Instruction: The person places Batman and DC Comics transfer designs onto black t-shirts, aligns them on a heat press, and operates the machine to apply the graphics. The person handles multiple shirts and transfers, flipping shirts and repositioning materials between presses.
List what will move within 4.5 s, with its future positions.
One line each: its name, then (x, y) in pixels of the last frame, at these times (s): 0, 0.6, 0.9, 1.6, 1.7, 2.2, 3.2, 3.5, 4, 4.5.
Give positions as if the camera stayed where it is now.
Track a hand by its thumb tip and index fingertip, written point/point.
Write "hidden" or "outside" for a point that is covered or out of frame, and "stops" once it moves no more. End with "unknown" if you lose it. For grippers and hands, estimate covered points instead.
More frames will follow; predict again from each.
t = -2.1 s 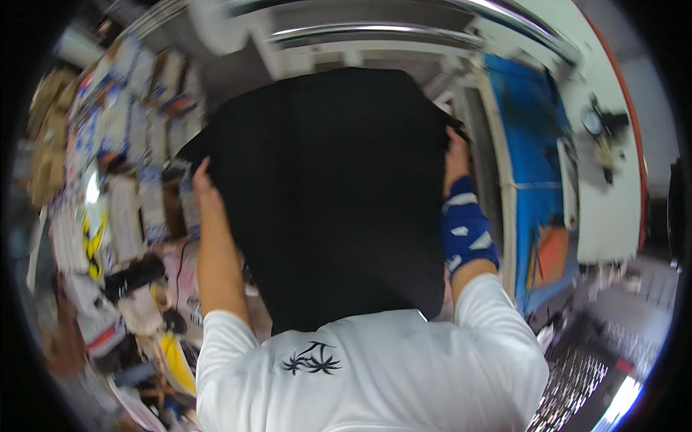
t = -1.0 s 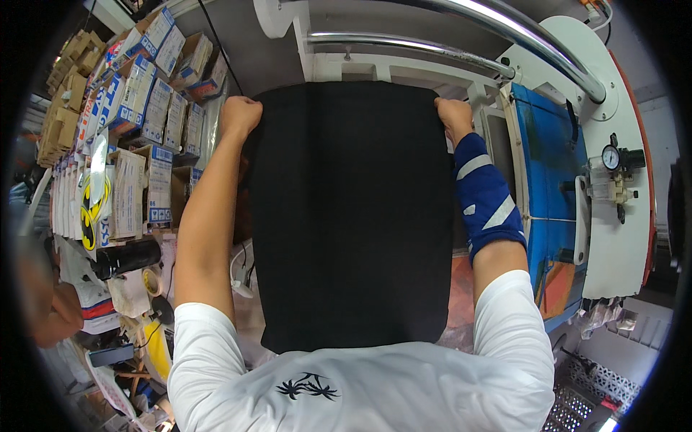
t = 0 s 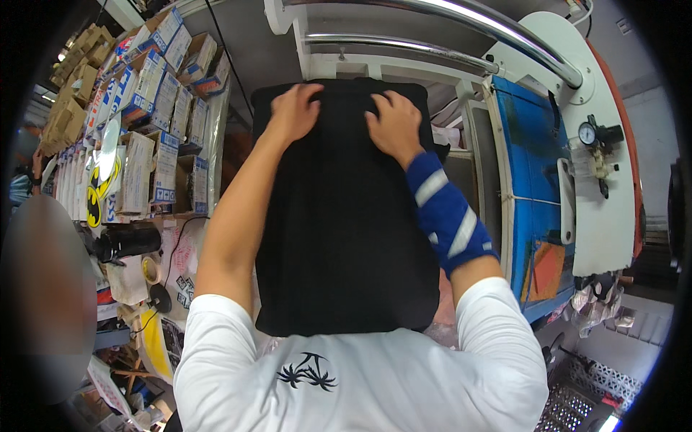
black t-shirt: (346, 203) (345, 232) (345, 227) (342, 212) (342, 212) (342, 212) (342, 212) (342, 212) (349, 203) (346, 208)
Batmobile transfer sheet: (160, 346) (160, 346) (160, 346) (197, 350) (198, 352) (157, 385) (331, 233) (347, 208) (351, 209) (350, 220)
left hand: (312, 105)/(315, 90) (230, 295)/(238, 286) (242, 286)/(249, 279) (211, 330)/(202, 330) (203, 346)/(200, 345) (159, 404)/(149, 389) (313, 286)/(301, 261) (308, 282)/(301, 257) (278, 115)/(286, 101) (269, 95)/(276, 86)
right hand: (372, 117)/(379, 100) (456, 276)/(450, 273) (461, 270)/(454, 266) (433, 239)/(436, 231) (421, 240)/(424, 232) (355, 272)/(353, 266) (397, 253)/(391, 226) (414, 235)/(415, 216) (417, 125)/(424, 112) (412, 95)/(417, 94)

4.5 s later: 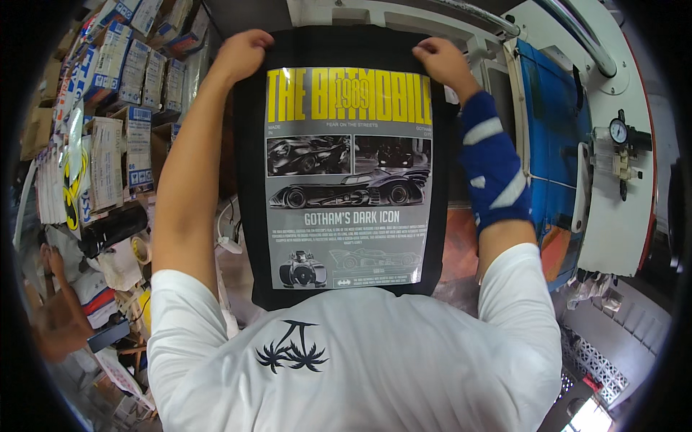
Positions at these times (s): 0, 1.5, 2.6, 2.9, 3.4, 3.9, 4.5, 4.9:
Batmobile transfer sheet: (348, 181) (349, 176) (344, 154) stops
left hand: (254, 47)/(262, 36) (292, 235)/(286, 208) (276, 103)/(274, 94) (260, 59)/(266, 52) (258, 128)/(258, 117) (279, 173)/(275, 157) stops
right hand: (422, 47)/(426, 46) (415, 219)/(427, 197) (408, 99)/(415, 87) (414, 60)/(416, 54) (427, 112)/(432, 96) (410, 160)/(419, 136) (408, 160)/(419, 137) unknown

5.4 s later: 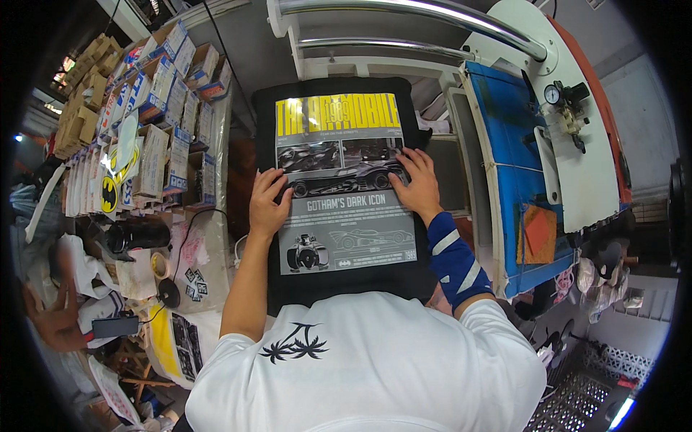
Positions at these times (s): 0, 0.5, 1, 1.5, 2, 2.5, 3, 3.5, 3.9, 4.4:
black t-shirt: (341, 181) (341, 181) (341, 181) (341, 181) (341, 181) (343, 195) (343, 194) (339, 197) (342, 189) (341, 191)
left hand: (289, 191)/(286, 177) (290, 190)/(286, 177) (280, 125)/(284, 112) (303, 92)/(309, 85) (372, 97)/(378, 91) (254, 217)/(265, 215) (236, 257)/(236, 246) (238, 260)/(237, 246) (249, 236)/(260, 233) (241, 207)/(238, 195)
right hand: (393, 177)/(399, 156) (394, 176)/(400, 156) (394, 176)/(400, 156) (392, 178)/(397, 157) (390, 178)/(396, 159) (431, 208)/(423, 214) (459, 234)/(454, 229) (464, 232)/(460, 230) (445, 220)/(438, 221) (454, 195)/(452, 190)

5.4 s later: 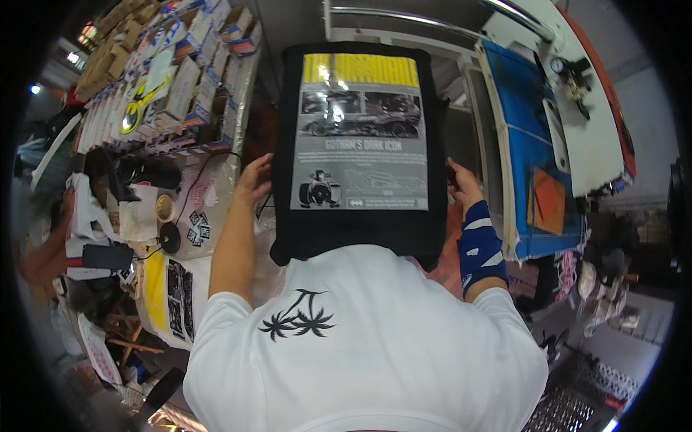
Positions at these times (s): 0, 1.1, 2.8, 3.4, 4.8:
black t-shirt: (359, 140) (350, 154) (328, 189) stops
sliding heat press head with blue platen: (557, 130) (557, 130) (557, 130) (555, 137) (422, 129)
left hand: (254, 159)/(264, 158) (204, 99)/(230, 92) (291, 219)/(289, 207) (299, 215)/(298, 203) (257, 230)/(255, 229)
right hand: (443, 151)/(436, 155) (459, 87)/(448, 88) (460, 205)/(466, 197) (579, 184)/(586, 191) (413, 186)/(484, 135)

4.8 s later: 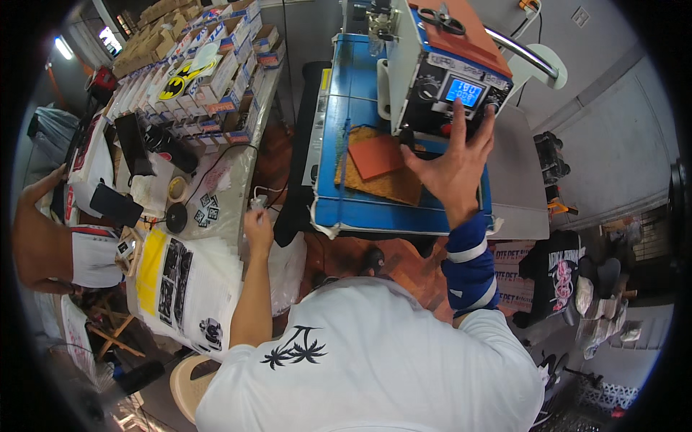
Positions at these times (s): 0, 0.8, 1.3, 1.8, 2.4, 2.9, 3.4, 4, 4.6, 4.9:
sliding heat press head with blue platen: (416, 113) (386, 112) (365, 103) (371, 112) (379, 109) (379, 103) (381, 99) (377, 104) (379, 109) (376, 112)
left hand: (265, 213)/(263, 213) (378, 358)/(378, 359) (357, 357)/(357, 359) (349, 338)/(347, 336) (310, 318)/(310, 324) (297, 310)/(296, 313) (304, 326)/(314, 305) outside outside (235, 281)/(234, 266)
right hand: (409, 147)/(456, 97) (372, 138)/(377, 106) (357, 150)/(368, 117) (359, 152)/(365, 121) (369, 143)/(385, 125) (375, 139)/(390, 120) (381, 133)/(398, 127) (385, 135)/(397, 124) (379, 142)/(390, 132) (373, 147)/(387, 136)

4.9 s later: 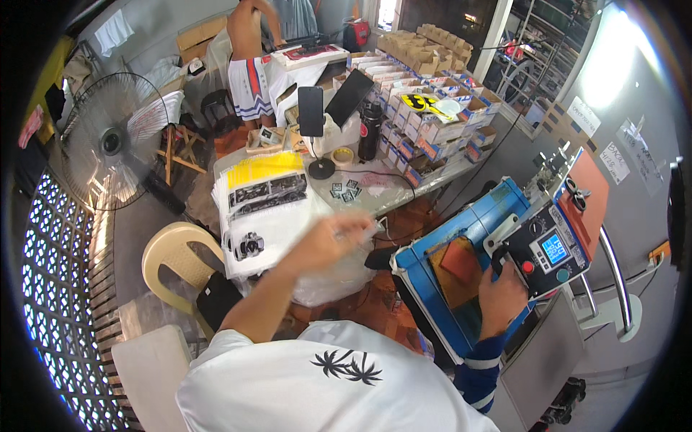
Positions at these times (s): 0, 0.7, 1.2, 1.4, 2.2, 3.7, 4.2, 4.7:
black t-shirt: (389, 270) (389, 270) (389, 270) (389, 270) (389, 270) (389, 270) (472, 274) (465, 274)
sliding heat press head with blue platen: (508, 254) (516, 253) (521, 256) (512, 250) (519, 251) (556, 317) (577, 355) (576, 364)
left hand: (359, 238)/(365, 232) (288, 137)/(287, 129) (293, 170)/(295, 164) (338, 296)/(332, 295) (332, 314)/(329, 315) (342, 299)/(341, 302) (381, 236)/(387, 245) (391, 223)/(390, 228)
right hand: (493, 268)/(505, 270) (489, 262)/(501, 259) (486, 265)/(500, 260) (477, 257)/(491, 259) (487, 259)/(498, 263) (546, 350)/(550, 357) (568, 391)/(569, 399) (456, 357)/(453, 353)

